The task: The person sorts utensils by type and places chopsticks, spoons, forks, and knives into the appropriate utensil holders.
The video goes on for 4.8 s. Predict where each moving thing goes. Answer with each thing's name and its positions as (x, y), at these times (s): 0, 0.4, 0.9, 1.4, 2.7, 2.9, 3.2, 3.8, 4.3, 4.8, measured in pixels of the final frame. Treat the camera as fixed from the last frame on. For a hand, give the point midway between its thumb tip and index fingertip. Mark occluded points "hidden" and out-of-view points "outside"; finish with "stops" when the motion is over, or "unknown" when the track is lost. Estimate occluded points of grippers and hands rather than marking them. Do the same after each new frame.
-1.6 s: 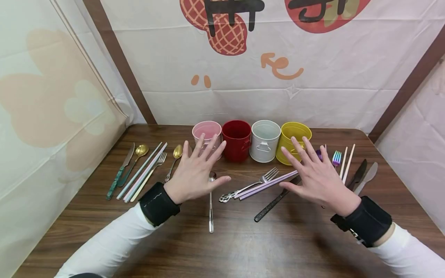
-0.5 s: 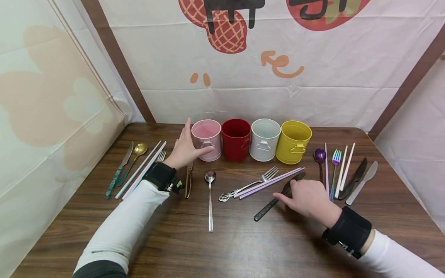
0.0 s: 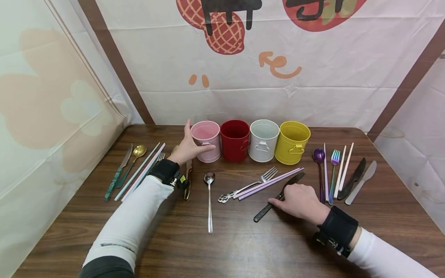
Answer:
black table knife with patterned handle: (280, 197) (281, 197) (291, 203) (300, 202) (306, 194) (306, 192) (304, 180) (274, 116) (250, 78) (233, 98)
right hand: (271, 202) (272, 202) (282, 207) (292, 205) (298, 197) (298, 196) (296, 185) (267, 130) (233, 96) (216, 110)

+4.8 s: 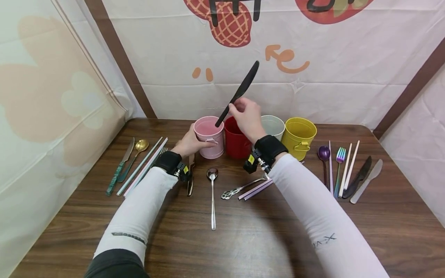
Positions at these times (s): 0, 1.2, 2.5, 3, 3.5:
black table knife with patterned handle: (238, 93) (221, 119) (202, 123) stops
right hand: (220, 105) (213, 124) (284, 118) (303, 148) (335, 166)

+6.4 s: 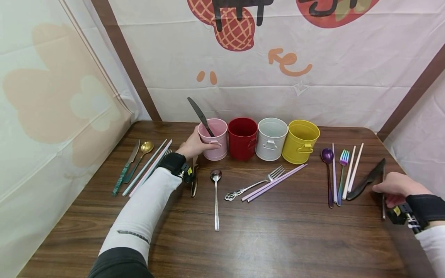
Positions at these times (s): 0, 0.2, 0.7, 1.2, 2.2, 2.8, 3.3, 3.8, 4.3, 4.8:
silver table knife: hidden hidden hidden (396, 140) (299, 80) (249, 88) (223, 117) (223, 123) (201, 125) (201, 125)

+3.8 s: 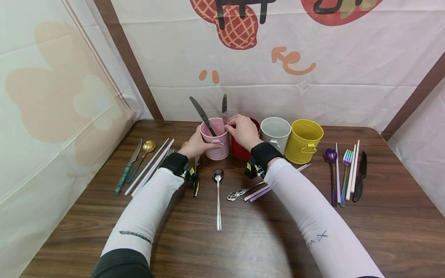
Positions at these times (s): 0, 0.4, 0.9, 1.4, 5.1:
silver table knife: (225, 122) (202, 124) stops
black pointed steak knife: (361, 176) (361, 176) (361, 176) (361, 176) (393, 140)
right hand: (216, 126) (222, 122) (251, 125) (302, 130) (381, 147)

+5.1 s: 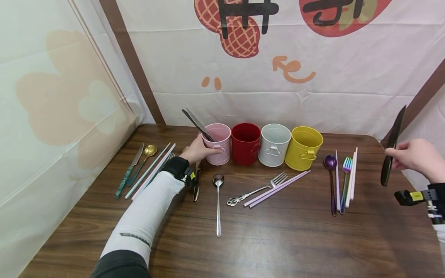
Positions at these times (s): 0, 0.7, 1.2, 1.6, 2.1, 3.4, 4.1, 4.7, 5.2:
black pointed steak knife: (391, 146) (334, 96) (278, 88) (249, 91) (231, 107) (215, 125) stops
left hand: (208, 141) (209, 141) (209, 142) (209, 143) (209, 143) (208, 139) (208, 140) (199, 159) (208, 197)
right hand: (381, 154) (316, 113) (260, 104) (232, 105) (218, 118) (217, 130) (249, 118) (262, 127) (249, 128)

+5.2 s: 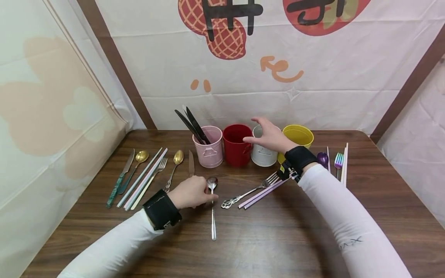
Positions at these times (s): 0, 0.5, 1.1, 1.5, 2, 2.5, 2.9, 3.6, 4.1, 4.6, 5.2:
long silver spoon: (213, 207) (212, 207) (208, 205) (203, 194) (201, 137) (224, 117) (230, 129) (231, 132) (239, 137) stops
left hand: (201, 200) (203, 202) (201, 200) (196, 191) (196, 136) (214, 113) (225, 128) (224, 133) (219, 126) (222, 127) (229, 134)

